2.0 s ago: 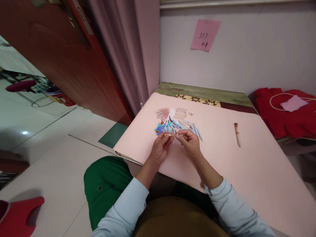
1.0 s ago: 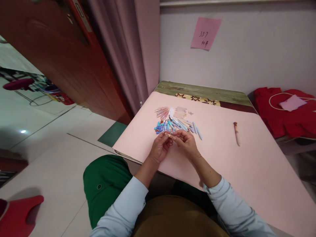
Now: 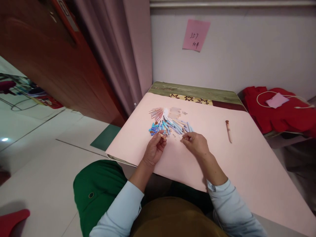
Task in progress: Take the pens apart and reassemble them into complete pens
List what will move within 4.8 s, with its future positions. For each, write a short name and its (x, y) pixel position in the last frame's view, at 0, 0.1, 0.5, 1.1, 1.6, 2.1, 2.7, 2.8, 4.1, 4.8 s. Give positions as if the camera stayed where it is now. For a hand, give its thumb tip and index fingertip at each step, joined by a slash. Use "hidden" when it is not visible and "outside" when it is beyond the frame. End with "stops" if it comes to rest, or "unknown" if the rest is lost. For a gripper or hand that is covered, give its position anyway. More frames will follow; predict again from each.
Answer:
beige patterned upper pen barrel: (162, 135) (161, 137) (154, 133) (153, 134) (155, 134) (156, 135) (157, 135) (157, 134) (162, 138) (162, 138)
light blue pen barrel: (190, 128) (190, 128) (190, 128) (190, 128) (190, 128) (196, 126) stops
light blue pen barrel: hidden hidden hidden hidden hidden hidden hidden (169, 121) (173, 148) (175, 151)
white pen refill: hidden hidden hidden hidden hidden hidden hidden hidden (166, 143) (168, 135)
left hand: (161, 135)/(162, 132) (160, 134)/(161, 133) (153, 132)/(154, 133) (150, 133)/(154, 131) (153, 132)/(156, 131) (153, 132)/(156, 131) (154, 132)/(157, 131) (155, 132)/(157, 131) (161, 136)/(164, 136) (160, 136)/(164, 136)
right hand: (183, 140)/(183, 138) (183, 139)/(184, 137) (199, 133)/(197, 133) (185, 135)/(183, 136) (194, 131)/(194, 132) (197, 130)/(197, 131) (169, 119)/(172, 118) (169, 119)/(172, 118) (172, 148)/(172, 150) (173, 143)/(172, 143)

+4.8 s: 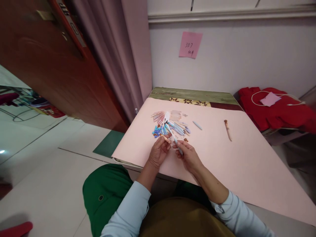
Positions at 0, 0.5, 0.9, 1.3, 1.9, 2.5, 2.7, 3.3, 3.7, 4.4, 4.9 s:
beige lower pen barrel: hidden hidden hidden hidden hidden (184, 126) (185, 126) (193, 140) stops
light blue pen barrel: (180, 149) (183, 148) (178, 147) (202, 133) (198, 135) stops
white pen refill: (172, 134) (176, 138) (173, 143) (177, 136) stops
right hand: (177, 143)/(175, 143) (181, 142)/(180, 146) (180, 147)/(179, 150) (203, 134)/(203, 135) (179, 144)/(177, 144) (187, 126)/(185, 125) (189, 125)/(187, 125) (200, 143)/(200, 143) stops

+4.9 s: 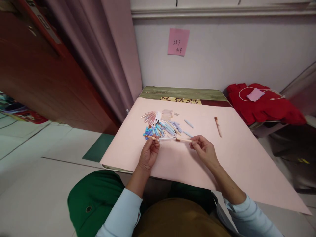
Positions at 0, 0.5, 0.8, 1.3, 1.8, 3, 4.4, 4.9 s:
beige patterned upper pen barrel: (154, 138) (155, 138) (156, 139) (156, 139) (156, 141) (163, 140) (171, 140) (171, 149)
beige lower pen barrel: (185, 140) (184, 141) (177, 146) (173, 149) (169, 154) (175, 149) (185, 148) (184, 157)
left hand: (152, 137)/(154, 137) (153, 137)/(155, 137) (153, 137)/(155, 137) (154, 138)/(157, 137) (156, 140)/(159, 140) (159, 140)/(162, 137) (173, 138)/(173, 140) (172, 144)/(172, 146)
right hand: (192, 142)/(191, 141) (191, 143)/(190, 142) (183, 147)/(184, 146) (178, 152)/(178, 150) (172, 158)/(172, 157) (179, 155)/(179, 154) (190, 153)/(193, 150) (190, 160)/(189, 160)

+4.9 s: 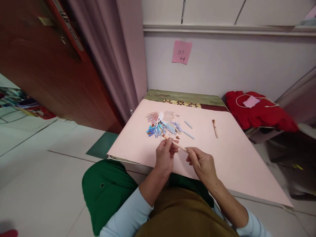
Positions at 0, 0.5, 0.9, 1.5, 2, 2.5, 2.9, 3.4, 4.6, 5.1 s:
beige patterned upper pen barrel: (171, 142) (173, 132) (178, 133) (179, 133) (182, 129) (181, 130) (185, 132) (185, 129) (178, 129) (177, 131)
beige lower pen barrel: (183, 149) (184, 142) (185, 142) (185, 144) (188, 142) (186, 142) (189, 142) (189, 138) (183, 139) (181, 141)
left hand: (173, 137)/(173, 140) (178, 131)/(178, 135) (182, 131)/(182, 135) (184, 134)/(184, 138) (188, 133)/(188, 137) (189, 133)/(187, 140) (168, 132)/(166, 132) (150, 132)/(148, 135) (172, 117)/(169, 119) (175, 120)/(172, 121)
right hand: (187, 151)/(187, 152) (189, 141)/(187, 150) (189, 141)/(188, 149) (187, 144)/(186, 148) (189, 141)/(186, 146) (188, 141)/(187, 146) (189, 142)/(188, 144) (188, 138)/(187, 141) (183, 136)/(182, 141) (181, 140)/(181, 143)

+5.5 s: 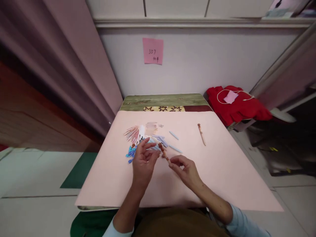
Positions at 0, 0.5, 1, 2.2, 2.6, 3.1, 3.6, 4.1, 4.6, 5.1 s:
beige patterned upper pen barrel: (163, 151) (200, 129) stops
beige lower pen barrel: (169, 161) (204, 139) (203, 139) (204, 142) stops
white pen refill with black tip: hidden hidden hidden hidden hidden (164, 143) (166, 140) (171, 141) (171, 142) (170, 140)
left hand: (158, 151)/(150, 141) (138, 165)/(125, 157) (137, 164)/(126, 157) (133, 166)/(124, 161) (135, 166)/(132, 163) stops
right hand: (171, 163)/(171, 163) (209, 137)/(209, 138) (207, 137)/(206, 138) (168, 147)/(168, 148) (169, 145)/(168, 145) (165, 144)/(165, 145) (172, 139)/(172, 140) (178, 143)/(178, 145) (178, 151)/(181, 151) (165, 160)/(166, 158)

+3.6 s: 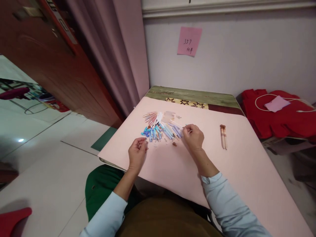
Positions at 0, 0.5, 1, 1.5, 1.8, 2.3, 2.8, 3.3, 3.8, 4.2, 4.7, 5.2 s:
left hand: (147, 142)/(145, 140) (148, 142)/(146, 140) (147, 142)/(146, 140) (147, 142)/(145, 140) (148, 134)/(148, 131) (161, 139)/(156, 122) (163, 138)/(163, 125) (162, 139)/(163, 133) (167, 144)/(169, 139) (162, 137)/(162, 136) (166, 136)/(162, 131) (165, 136)/(160, 129)
right hand: (186, 129)/(185, 130) (191, 135)/(191, 138) (189, 143)/(192, 144) (173, 146)/(175, 145) (175, 141)/(175, 141) (172, 138)/(174, 139) (172, 141)/(172, 142) (171, 141)/(172, 142) (180, 132)/(178, 132) (177, 144)/(178, 145) (186, 130)/(187, 134) (177, 136)/(179, 138)

